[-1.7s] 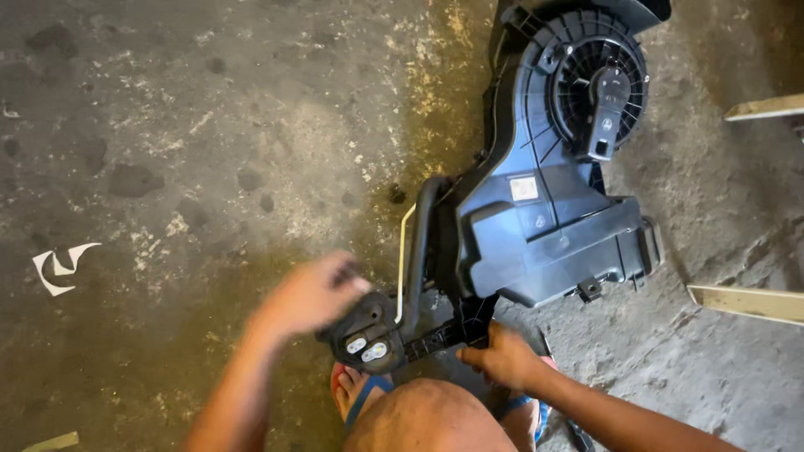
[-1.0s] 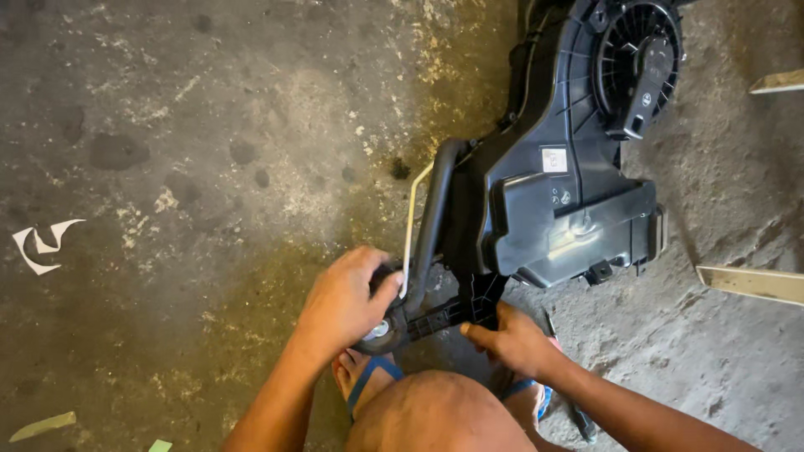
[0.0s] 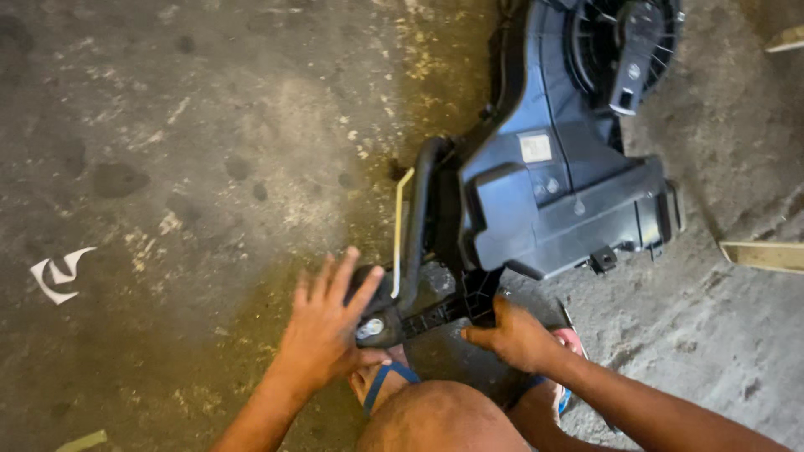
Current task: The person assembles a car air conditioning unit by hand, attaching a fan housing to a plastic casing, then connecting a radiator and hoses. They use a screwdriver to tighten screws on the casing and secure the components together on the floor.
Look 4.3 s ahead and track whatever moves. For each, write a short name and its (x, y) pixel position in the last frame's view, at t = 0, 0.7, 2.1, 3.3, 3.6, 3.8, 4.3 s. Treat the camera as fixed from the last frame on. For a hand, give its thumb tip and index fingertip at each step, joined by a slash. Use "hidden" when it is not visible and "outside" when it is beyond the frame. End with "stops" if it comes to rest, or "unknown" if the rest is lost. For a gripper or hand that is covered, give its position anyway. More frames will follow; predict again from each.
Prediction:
black casing half with blower fan: (565, 151) (571, 155) (582, 148) (568, 133) (563, 134) (565, 134) (575, 130)
silver radiator core with hoses: (410, 232) (419, 229) (419, 238) hidden hidden hidden (430, 217)
left hand: (389, 361)/(379, 266) (411, 267)/(398, 268) (446, 201)/(428, 158) (585, 30)/(541, 33) (577, 14)/(532, 26) (567, 17)/(516, 50) (509, 142)/(459, 147)
right hand: (465, 331)/(487, 317) (460, 329)/(476, 318) (578, 304)/(580, 277) (697, 14)/(660, 30) outside/(673, 38) outside/(679, 43) (718, 27)/(674, 42)

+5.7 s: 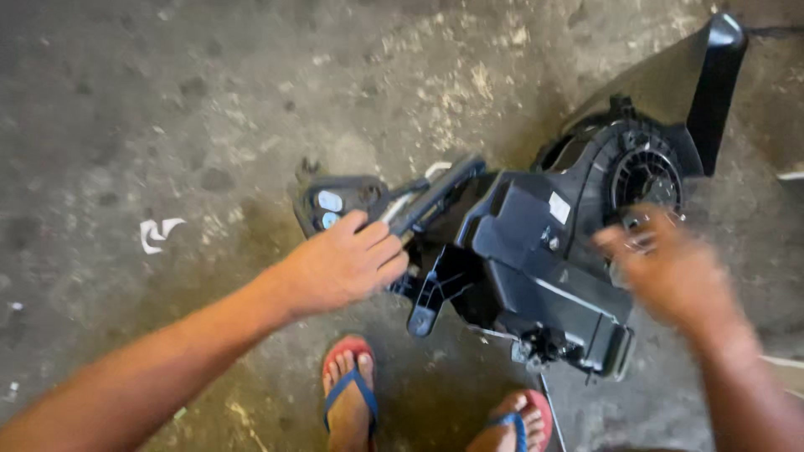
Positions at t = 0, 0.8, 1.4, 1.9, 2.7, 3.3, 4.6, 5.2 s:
black casing half with blower fan: (572, 226) (573, 221) (539, 208) (529, 205) (531, 226) (538, 210) (545, 211) (537, 206)
black casing half with air duct: (672, 94) (685, 101) (710, 92) (697, 70) (627, 43) (606, 43) (574, 46) (551, 71)
silver radiator core with hoses: (421, 207) (445, 166) (390, 159) (396, 170) (412, 219) (383, 258) (392, 275) (415, 224)
left hand: (382, 277)/(386, 264) (396, 230)/(401, 226) (332, 214)/(351, 202) (335, 226)/(352, 216) (388, 268)/(393, 243) (446, 199)/(433, 197) (438, 189)/(431, 203) (411, 276)/(402, 252)
right hand: (604, 246)/(641, 219) (540, 336)/(598, 252) (572, 298)/(560, 303) (565, 289)/(553, 289) (623, 282)/(636, 280) (424, 279)/(430, 220) (428, 298)/(429, 270) (435, 291)/(433, 261)

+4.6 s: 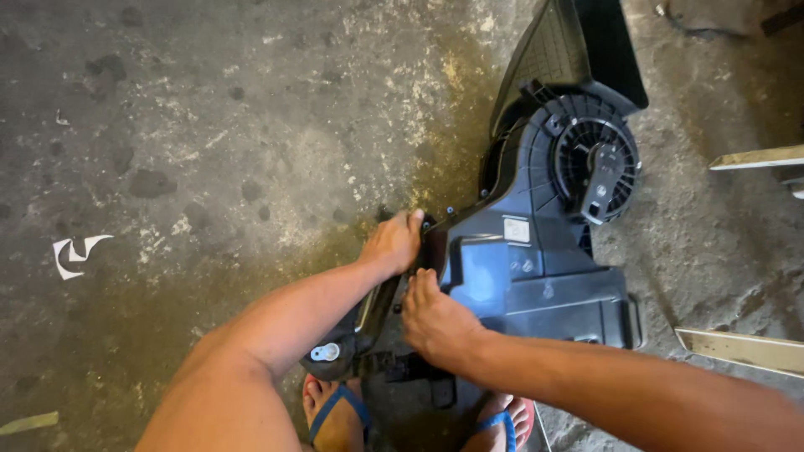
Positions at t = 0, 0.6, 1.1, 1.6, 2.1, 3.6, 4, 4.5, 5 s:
black casing half with blower fan: (540, 239) (521, 242) (539, 278) (772, 359) (638, 265) (231, 82) (260, 156) (440, 212) (440, 212)
black casing half with air duct: (572, 63) (553, 93) (562, 94) (616, 91) (629, 53) (562, 222) (562, 222) (562, 222) (542, 224)
silver radiator core with hoses: (374, 308) (400, 253) (385, 274) (400, 302) (530, 292) (530, 292) (530, 292) (530, 292) (556, 289)
left hand: (418, 208)/(408, 219) (399, 312)/(385, 283) (370, 359)/(368, 329) (482, 210)/(460, 220) (545, 254)/(508, 224) (154, 22)/(134, 30) (228, 191)/(201, 174) (431, 231)/(415, 212) (514, 315)/(520, 274)
right hand: (417, 331)/(415, 299) (425, 325)/(419, 290) (434, 341)/(414, 296) (514, 401)/(468, 344) (632, 225)/(595, 232) (642, 260)/(637, 254) (619, 266)/(616, 265) (616, 273)/(618, 266) (589, 312)/(606, 289)

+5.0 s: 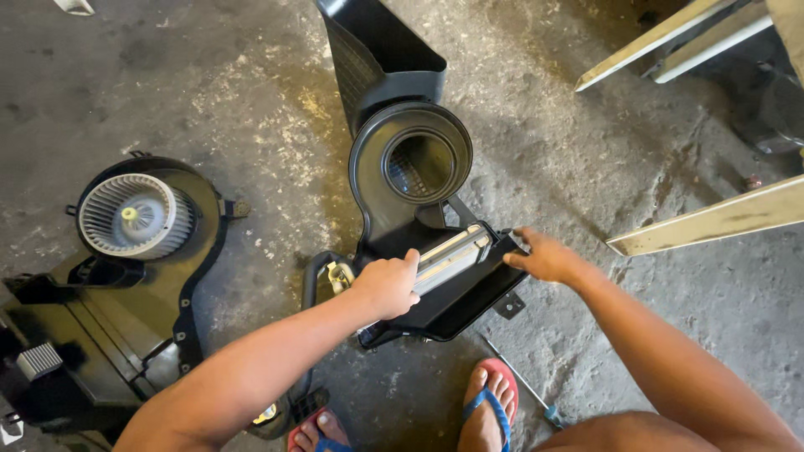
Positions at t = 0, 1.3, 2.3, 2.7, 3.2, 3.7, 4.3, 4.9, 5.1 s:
black casing half with air duct: (415, 207) (412, 110) (415, 145) stops
silver radiator core with hoses: (433, 264) (240, 253) (387, 270) (395, 288) (402, 268) stops
screwdriver with teal and black handle: (530, 392) (530, 392) (530, 392) (530, 392) (530, 392) (530, 392) (530, 392) (530, 392) (507, 374)
small pile of screws: hidden (390, 306) (400, 342) (401, 341) (403, 340) (404, 339) (419, 316) (422, 326) (414, 326)
left hand: (418, 301)/(410, 262) (213, 342)/(159, 282) (353, 289)/(357, 272) (408, 296)/(408, 273) (410, 281)/(414, 257) (416, 283)/(426, 257) (405, 350)/(401, 321) (408, 341)/(410, 329) (354, 358)/(347, 349)
right hand: (508, 260)/(518, 231) (472, 112)/(499, 96) (389, 328)/(372, 308) (401, 335)/(383, 321) (419, 338)/(392, 319) (422, 337)/(401, 325) (437, 309)/(434, 301) (450, 326)/(444, 317) (481, 347)/(485, 329)

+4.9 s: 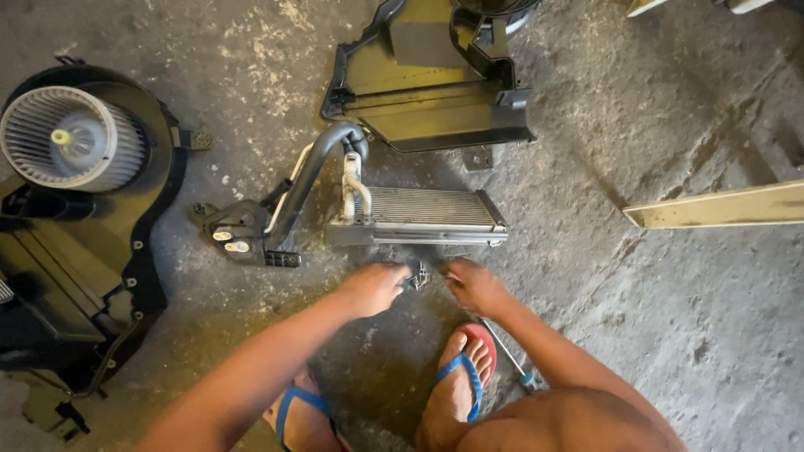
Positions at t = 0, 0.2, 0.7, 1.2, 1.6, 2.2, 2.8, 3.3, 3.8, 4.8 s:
black casing half with blower fan: (69, 239) (69, 239) (69, 239) (36, 253) (34, 256) outside (11, 204) outside outside outside
screwdriver with teal and black handle: (515, 362) (497, 339) (485, 358) (468, 385) (449, 416) (130, 354) outside outside outside hidden
small pile of screws: (420, 276) (403, 278) stops
left hand: (402, 291)/(406, 279) (343, 300)/(338, 290) outside (8, 317)/outside outside (51, 372)/(29, 329) outside outside (62, 258)/(56, 246) outside
right hand: (448, 282)/(444, 271) (477, 307)/(484, 289) (488, 294)/(493, 281) (511, 308)/(520, 294) (506, 292)/(520, 268) (321, 239)/(322, 197) (280, 257)/(274, 206) (264, 324)/(251, 275) (259, 353)/(240, 301) (139, 355)/(82, 309)

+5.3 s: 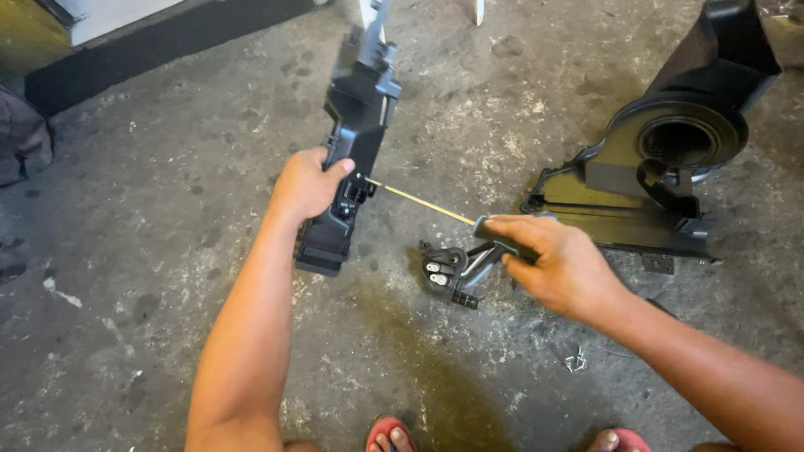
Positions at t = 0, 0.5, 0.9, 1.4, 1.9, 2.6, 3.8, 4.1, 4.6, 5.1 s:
black casing half with blower fan: (352, 144) (357, 143) (365, 145) (355, 131) (341, 123) (341, 122) (344, 122) (354, 122) (324, 125) (340, 127)
screwdriver with teal and black handle: (462, 220) (463, 221) (470, 223) (462, 206) (462, 187) (464, 188) (465, 188) (462, 195) (369, 188) (377, 184)
left hand: (349, 163)/(337, 166) (362, 177)/(347, 168) (363, 178)/(347, 170) (356, 163)/(339, 156) (348, 158)/(329, 150) (345, 158)/(329, 148) (345, 154)/(332, 145) (346, 159)/(323, 143) (311, 144)/(297, 120) (322, 139)/(315, 108)
right hand: (506, 260)/(490, 224) (513, 268)/(489, 223) (509, 261)/(489, 220) (510, 247)/(514, 217) (521, 229)/(535, 171) (526, 216)/(547, 161) (520, 225)/(544, 162) (516, 246)/(531, 186) (459, 235)/(403, 213) (418, 238)/(423, 175)

